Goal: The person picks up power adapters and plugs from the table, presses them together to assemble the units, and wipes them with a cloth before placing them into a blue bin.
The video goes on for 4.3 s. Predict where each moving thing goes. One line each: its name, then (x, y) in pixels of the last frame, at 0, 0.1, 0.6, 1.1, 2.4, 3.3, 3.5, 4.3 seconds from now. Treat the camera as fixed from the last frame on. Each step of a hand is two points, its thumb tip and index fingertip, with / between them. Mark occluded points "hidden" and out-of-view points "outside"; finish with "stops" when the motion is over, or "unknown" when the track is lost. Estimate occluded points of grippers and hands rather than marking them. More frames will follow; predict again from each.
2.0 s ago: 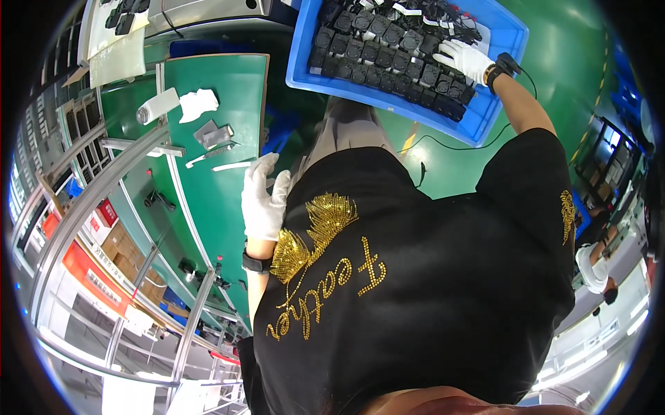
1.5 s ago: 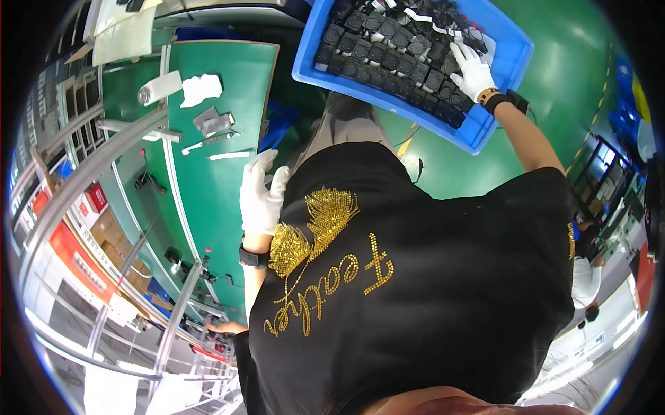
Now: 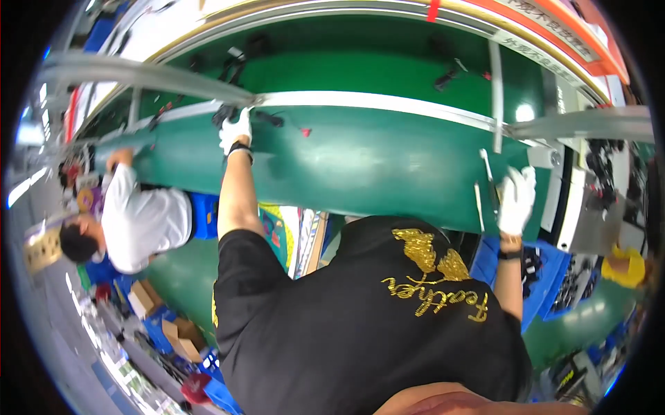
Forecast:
black power adapter: hidden hidden hidden hidden (395, 97) (400, 124) (438, 164) (461, 184)
black power adapter: hidden hidden hidden hidden (423, 150) (502, 176) (495, 173) (493, 196)
black power adapter: (220, 118) (221, 121) (271, 152) (324, 141) stops
black power adapter: (229, 111) (228, 113) (290, 143) (374, 139) stops
left hand: (248, 111)/(227, 116) (261, 112)/(238, 115) (311, 167)/(307, 160) (321, 92)/(315, 82) (397, 125)/(396, 111) (371, 104)/(410, 91) (417, 135)/(458, 135) (466, 193)/(470, 165)
right hand: (510, 179)/(511, 168) (482, 145)/(487, 131) (442, 55)/(457, 44) (450, 69)/(456, 64) (419, 158)/(419, 138) (494, 198)/(512, 149) (482, 201)/(509, 152) (470, 222)/(509, 177)

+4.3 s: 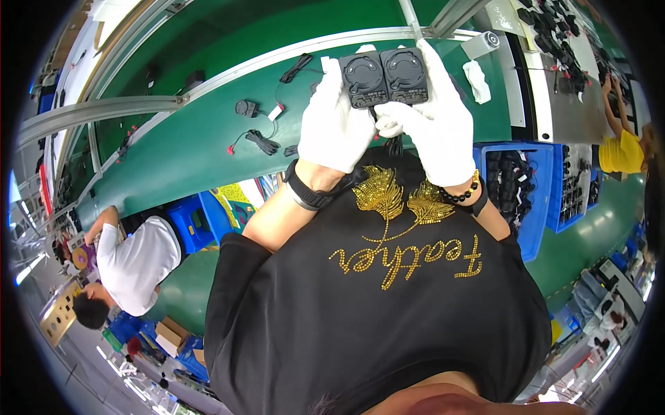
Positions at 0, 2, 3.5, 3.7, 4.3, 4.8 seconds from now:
black power adapter: (364, 79) (409, 115) (341, 145) (357, 152) (385, 173) (387, 174)
black power adapter: (405, 76) (447, 93) (371, 166) (381, 176) (402, 203) (401, 204)
white cleaning brush: hidden hidden (422, 80) (421, 173) (413, 157) (417, 198)
left hand: (371, 84)/(368, 58) (418, 121)/(417, 90) (352, 179)/(365, 148) (361, 191)/(380, 161) (379, 214)/(403, 180) (380, 218)/(406, 187)
right hand: (389, 112)/(417, 52) (426, 85)/(437, 67) (427, 87)/(425, 75) (435, 169)/(421, 157) (442, 171)/(421, 146) (439, 191)/(435, 179)

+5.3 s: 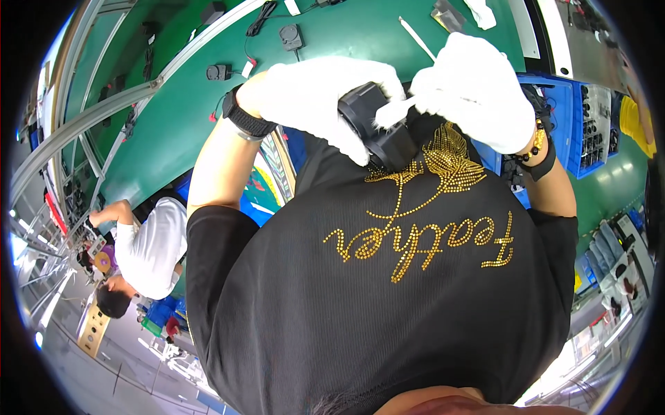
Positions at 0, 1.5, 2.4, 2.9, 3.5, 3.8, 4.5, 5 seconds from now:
black power adapter: (365, 109) (375, 102) (354, 87) (350, 79) (330, 31) (344, 31) (362, 26) (398, 48)
black power adapter: (392, 146) (407, 141) (380, 136) (379, 124) (381, 27) (382, 20) (388, 14) (429, 34)
white cleaning brush: (409, 103) (470, 140) (393, 49) (395, 17) hidden hidden hidden (382, 16)
left hand: (360, 166)/(391, 116) (377, 154)/(393, 104) (350, 118)/(371, 75) (345, 109)/(352, 82) (362, 37)/(347, 18) (318, 4)/(357, 4) (337, 12)/(367, 0) (388, 37)/(409, 29)
right hand: (436, 100)/(428, 87) (492, 141)/(486, 133) (423, 65)/(408, 45) (410, 30)/(402, 23) (382, 26)/(374, 1) (388, 19)/outside (344, 42)/outside (391, 69)/(403, 14)

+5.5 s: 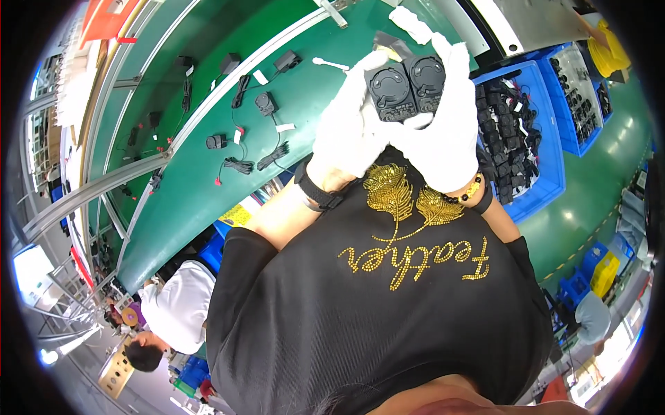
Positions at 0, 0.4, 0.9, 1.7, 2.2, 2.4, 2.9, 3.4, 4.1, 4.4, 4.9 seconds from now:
black power adapter: (391, 91) (395, 98) (385, 103) (369, 99) (352, 99) (358, 104) (366, 103) (368, 110) (388, 120) stops
black power adapter: (428, 83) (437, 93) (423, 97) (409, 92) (396, 95) (401, 102) (411, 98) (409, 106) (427, 111) stops
left hand: (374, 82)/(387, 53) (364, 94)/(376, 59) (364, 105)/(369, 66) (395, 120)/(354, 60) (377, 110)/(347, 72) (383, 118)/(357, 77) (391, 123)/(364, 70) (389, 134)/(368, 82) (382, 137)/(377, 79) (381, 138)/(379, 82) (382, 131)/(379, 80)
right hand: (382, 124)/(439, 35) (392, 123)/(465, 52) (382, 132)/(449, 55) (378, 130)/(432, 50) (387, 128)/(406, 56) (388, 136)/(403, 69) (393, 133)/(415, 66) (394, 139)/(412, 75) (404, 143)/(432, 81) stops

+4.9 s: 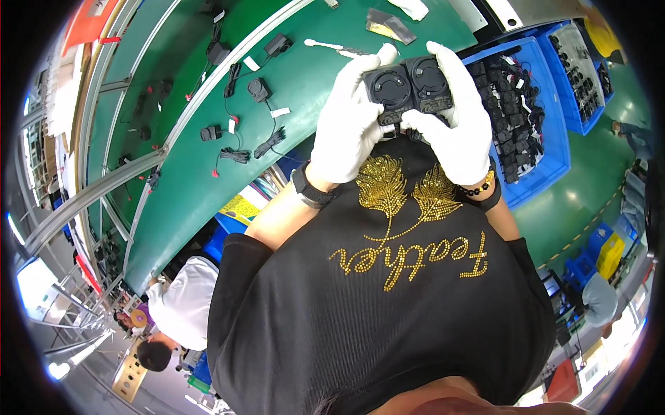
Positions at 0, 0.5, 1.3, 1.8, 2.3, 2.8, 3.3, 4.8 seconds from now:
black power adapter: (390, 91) (393, 93) (374, 96) (394, 92) (403, 84) (407, 85) (402, 88) hidden
black power adapter: (429, 84) (434, 86) (410, 94) (431, 86) (440, 81) (444, 80) (439, 83) (579, 152)
left hand: (382, 105)/(375, 54) (365, 86)/(374, 57) (367, 76)/(383, 65) (365, 66)/(388, 49) (384, 81)/(389, 52) (396, 102)/(396, 57) (393, 101)/(385, 62) (493, 116)/(489, 103)
right hand: (408, 117)/(431, 57) (409, 118)/(437, 59) (393, 124)/(413, 62) (409, 109)/(432, 42) (418, 97)/(444, 39) (429, 97)/(445, 41) (422, 103)/(450, 44) (577, 159)/(594, 130)

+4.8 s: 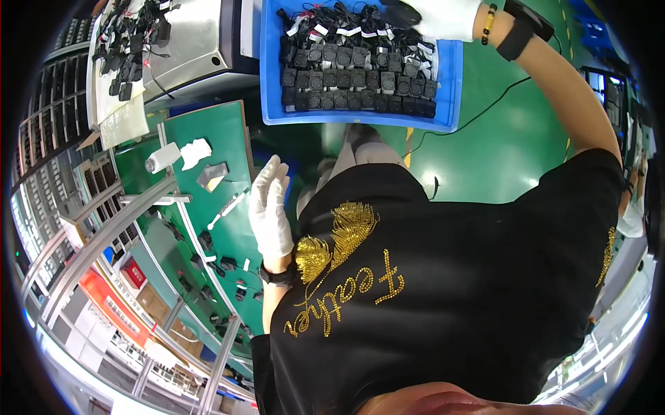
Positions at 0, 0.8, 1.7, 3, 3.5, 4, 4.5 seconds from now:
black power adapter: hidden hidden hidden (199, 241) (210, 324) (202, 324) (203, 320)
black power adapter: hidden hidden hidden hidden (164, 172) (169, 256) (173, 296)
left hand: (277, 181)/(274, 161) (280, 192)/(273, 177) (287, 198)/(280, 186) (204, 242)/(194, 241) (211, 332)/(202, 324) (203, 334)/(195, 321) (208, 330)/(194, 319)
right hand: (417, 17)/outside (436, 73)/(423, 75) (383, 74)/(372, 55) (168, 200)/(156, 191) (160, 184)/(156, 174) (164, 260)/(168, 256) (159, 299)/(167, 294)

